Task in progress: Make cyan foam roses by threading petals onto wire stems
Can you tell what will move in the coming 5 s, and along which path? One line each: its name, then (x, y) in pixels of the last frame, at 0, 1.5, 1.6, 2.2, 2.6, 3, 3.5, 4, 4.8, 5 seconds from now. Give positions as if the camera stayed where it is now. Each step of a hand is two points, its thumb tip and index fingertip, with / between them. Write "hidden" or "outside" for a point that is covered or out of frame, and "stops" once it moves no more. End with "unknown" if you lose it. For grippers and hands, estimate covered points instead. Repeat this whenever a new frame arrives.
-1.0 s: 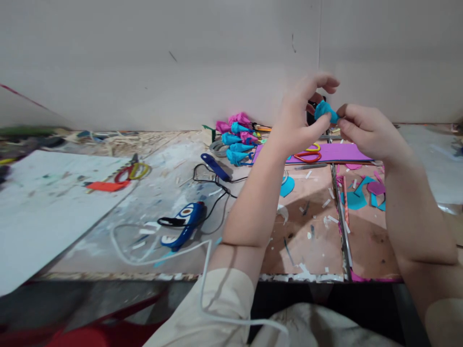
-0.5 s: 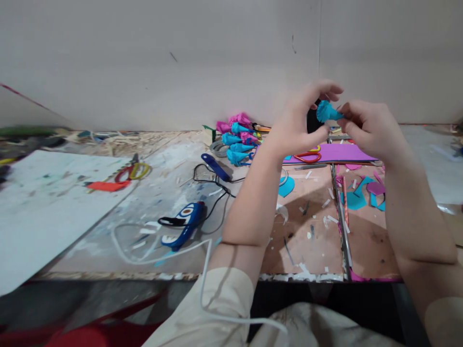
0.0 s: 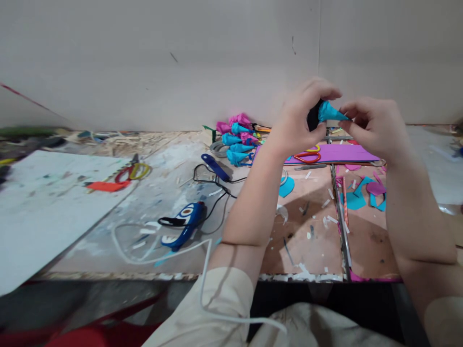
cyan foam rose on a wire stem: (329, 112) (321, 117) (321, 116) (320, 116) (318, 119) (318, 115) (321, 114) (324, 113) stops
left hand: (332, 124)/(336, 99) (333, 123)/(329, 115) (333, 122)/(329, 115) (324, 116)/(325, 112) (320, 89)/(321, 103) (314, 87)/(315, 91) (324, 117)/(330, 109) stops
right hand: (332, 125)/(334, 121) (330, 126)/(332, 125) (331, 125)/(332, 125) (333, 124)/(331, 128) (333, 122)/(331, 125) (333, 120)/(332, 125) (334, 120)/(332, 123) (338, 119)/(337, 122) stops

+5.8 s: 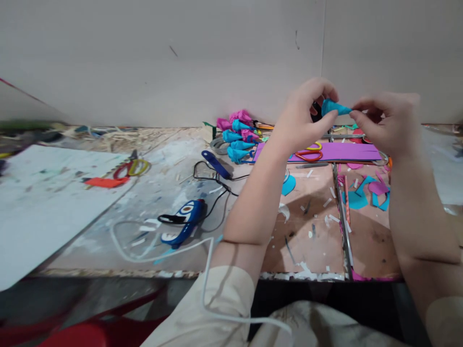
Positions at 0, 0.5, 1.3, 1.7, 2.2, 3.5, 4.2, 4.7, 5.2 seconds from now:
cyan foam rose on a wire stem: (333, 108) (354, 99) (367, 120) (375, 102) (355, 97) (361, 98) (361, 98) (365, 99) (357, 91)
left hand: (340, 113)/(336, 106) (358, 125)/(349, 81) (361, 135)/(363, 90) (363, 128)/(360, 89) (358, 111)/(346, 86) (352, 111)/(340, 88) (350, 108)/(342, 86) (339, 95)/(334, 81) (336, 109)/(338, 87)
right hand: (347, 115)/(347, 116) (359, 113)/(357, 110) (355, 121)/(353, 125) (363, 115)/(355, 123) (349, 111)/(350, 123) (358, 116)/(351, 126) (361, 115)/(352, 124) (367, 110)/(356, 122) (357, 106)/(351, 110)

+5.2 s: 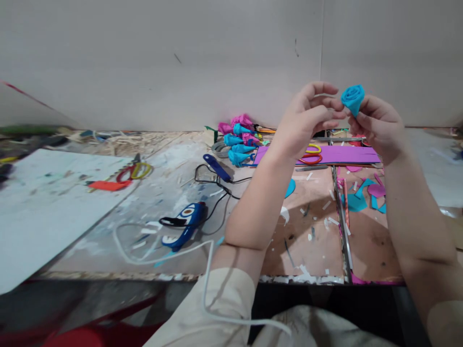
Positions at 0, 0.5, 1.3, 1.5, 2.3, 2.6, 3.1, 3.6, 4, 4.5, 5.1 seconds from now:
cyan foam rose on a wire stem: (353, 98) (353, 107) (357, 109) (357, 109) (361, 100) (346, 130) (347, 145) (340, 144) stops
cyan foam petal: (291, 188) (291, 188) (291, 188) (291, 188) (291, 188) (291, 188) (291, 188) (288, 188) (285, 188) stops
left hand: (333, 114)/(336, 93) (331, 114)/(340, 97) (329, 115)/(344, 97) (328, 115)/(343, 95) (324, 112)/(333, 96) (318, 116)/(320, 110) (310, 98)/(307, 111) (284, 198)/(288, 190) (280, 192)/(285, 188) (279, 187)/(282, 179) (280, 186)/(284, 178)
right hand: (354, 112)/(348, 115) (348, 116)/(350, 117) (351, 115)/(355, 117) (352, 114)/(355, 116) (362, 114)/(360, 113) (354, 138)/(351, 137) (353, 149)/(351, 146) (302, 170)/(298, 171) (298, 182)/(295, 184) (290, 185)/(286, 181) (290, 184)/(286, 184)

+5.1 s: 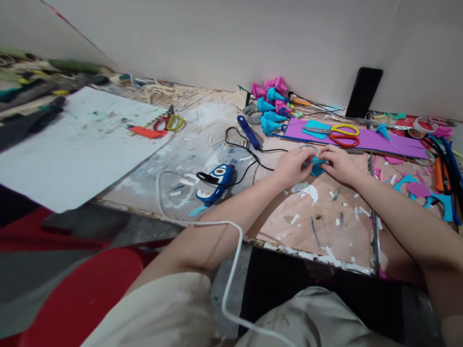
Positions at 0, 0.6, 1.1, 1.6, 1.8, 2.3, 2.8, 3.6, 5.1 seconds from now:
cyan foam rose on a wire stem: (383, 131) (383, 131) (383, 131) (383, 131) (383, 131) (388, 127) (400, 99) (410, 136) (415, 131)
cyan foam petal: (317, 167) (318, 162) (322, 165) (314, 163) (315, 165) (313, 161) (342, 144) (328, 138) (339, 141)
left hand: (309, 165)/(314, 157) (309, 167)/(314, 152) (316, 164)/(316, 150) (313, 162)/(316, 154) (315, 162)/(318, 160) (315, 158)/(314, 156) (339, 153)/(335, 141) (337, 151)/(333, 148) (336, 151)/(333, 149)
right hand: (320, 165)/(316, 164) (326, 158)/(323, 156) (324, 159)/(323, 163) (387, 139)/(390, 134) (410, 155)/(414, 152) (411, 159)/(409, 158) (366, 132)/(371, 133) (349, 142)/(357, 146) (352, 140)/(357, 148)

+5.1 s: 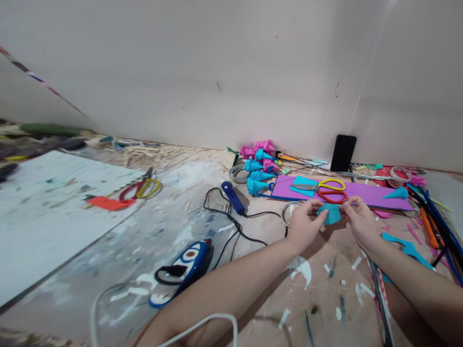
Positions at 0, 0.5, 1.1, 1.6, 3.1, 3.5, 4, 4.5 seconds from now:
cyan foam rose on a wire stem: (399, 194) (398, 195) (401, 193) (398, 190) (394, 171) (392, 167) (387, 163) (382, 161)
right hand: (343, 202)/(348, 204) (338, 208)/(344, 212) (335, 207)/(342, 208) (335, 205)/(342, 205) (333, 204)/(342, 201) (332, 205)/(341, 202) (331, 206)/(340, 203) (331, 207)/(338, 205)

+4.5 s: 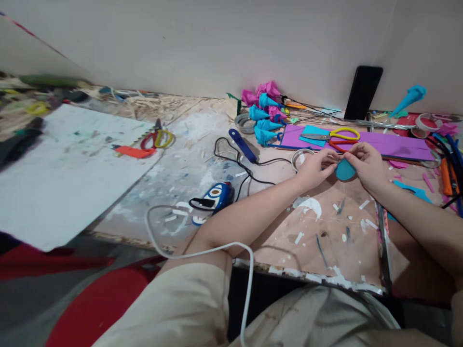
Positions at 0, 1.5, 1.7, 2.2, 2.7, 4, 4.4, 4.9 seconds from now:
cyan foam rose on a wire stem: (413, 95) (408, 94) (410, 100) (418, 111) (422, 118) (420, 130) (422, 132) (420, 134)
right hand: (341, 155)/(350, 153) (338, 158)/(346, 156) (334, 164)/(343, 156) stops

